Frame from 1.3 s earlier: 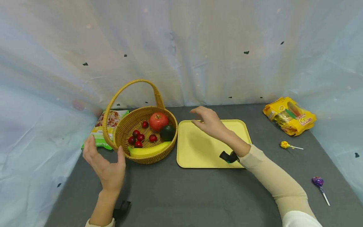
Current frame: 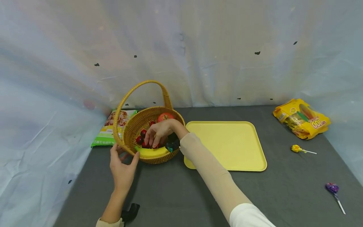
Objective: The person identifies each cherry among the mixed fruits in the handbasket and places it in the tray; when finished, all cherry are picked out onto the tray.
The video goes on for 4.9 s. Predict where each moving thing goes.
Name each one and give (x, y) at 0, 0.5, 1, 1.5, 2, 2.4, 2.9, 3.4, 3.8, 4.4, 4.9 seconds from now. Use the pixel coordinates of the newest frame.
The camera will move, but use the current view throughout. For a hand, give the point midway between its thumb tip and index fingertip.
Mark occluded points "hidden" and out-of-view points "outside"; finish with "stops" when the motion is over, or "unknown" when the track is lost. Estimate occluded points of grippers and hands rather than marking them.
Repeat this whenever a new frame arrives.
red cherry: (157, 142) (154, 145) (150, 136) (193, 114) (194, 127) stops
red cherry: (145, 146) (145, 146) (145, 146) (145, 146) (145, 146) (145, 146) (145, 146) (145, 146) (146, 145) (144, 137) (183, 111)
right hand: (146, 146) (146, 144) (147, 137) (188, 116) (190, 129) (188, 130) (186, 115) (134, 134) (135, 143) (140, 139) (179, 108)

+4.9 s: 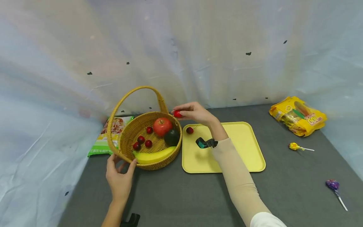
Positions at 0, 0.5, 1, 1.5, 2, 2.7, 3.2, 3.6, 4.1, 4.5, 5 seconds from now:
red cherry: (178, 114) (199, 121) (206, 126) (206, 129) stops
red cherry: (149, 144) (149, 144) (149, 144) (149, 144) (149, 144) (149, 144) (147, 145) (145, 146) (179, 115) (214, 114) (219, 125)
right hand: (173, 112) (196, 119) (203, 125) (202, 129) (200, 122) (130, 138) (138, 150) (140, 149) (174, 117) (209, 114) (214, 124)

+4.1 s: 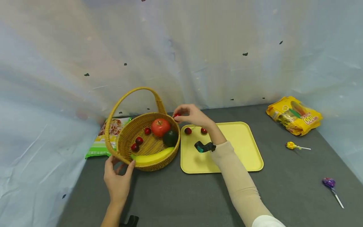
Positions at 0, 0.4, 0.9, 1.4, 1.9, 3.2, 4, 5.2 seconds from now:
red cherry: (177, 116) (212, 114) (217, 125) (218, 127) stops
right hand: (172, 118) (207, 114) (212, 124) (213, 127) (213, 127) (125, 133) (129, 153) (132, 142)

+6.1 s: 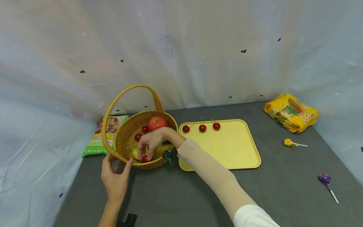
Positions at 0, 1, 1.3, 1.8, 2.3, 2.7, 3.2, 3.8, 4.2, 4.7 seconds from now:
red cherry: (145, 159) (193, 142) (190, 143) stops
red cherry: (145, 129) (145, 129) (145, 129) (145, 129) (145, 129) hidden hidden hidden (142, 130) (198, 128)
right hand: (141, 161) (189, 142) (185, 145) (185, 145) (162, 125) (119, 127) (125, 137) (137, 147) (137, 133) (192, 130)

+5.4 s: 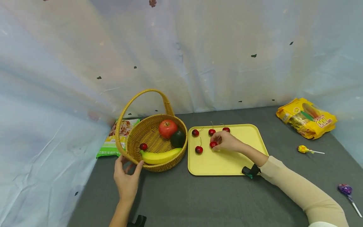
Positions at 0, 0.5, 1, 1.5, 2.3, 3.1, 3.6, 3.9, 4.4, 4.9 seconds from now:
red cherry: (143, 147) (143, 147) (143, 147) (143, 147) hidden (144, 146) (166, 112) (206, 121) (226, 140) (227, 139)
right hand: (210, 147) (211, 143) (167, 126) (127, 140) (139, 150) (140, 149) (161, 120) (204, 122) (224, 143) (225, 143)

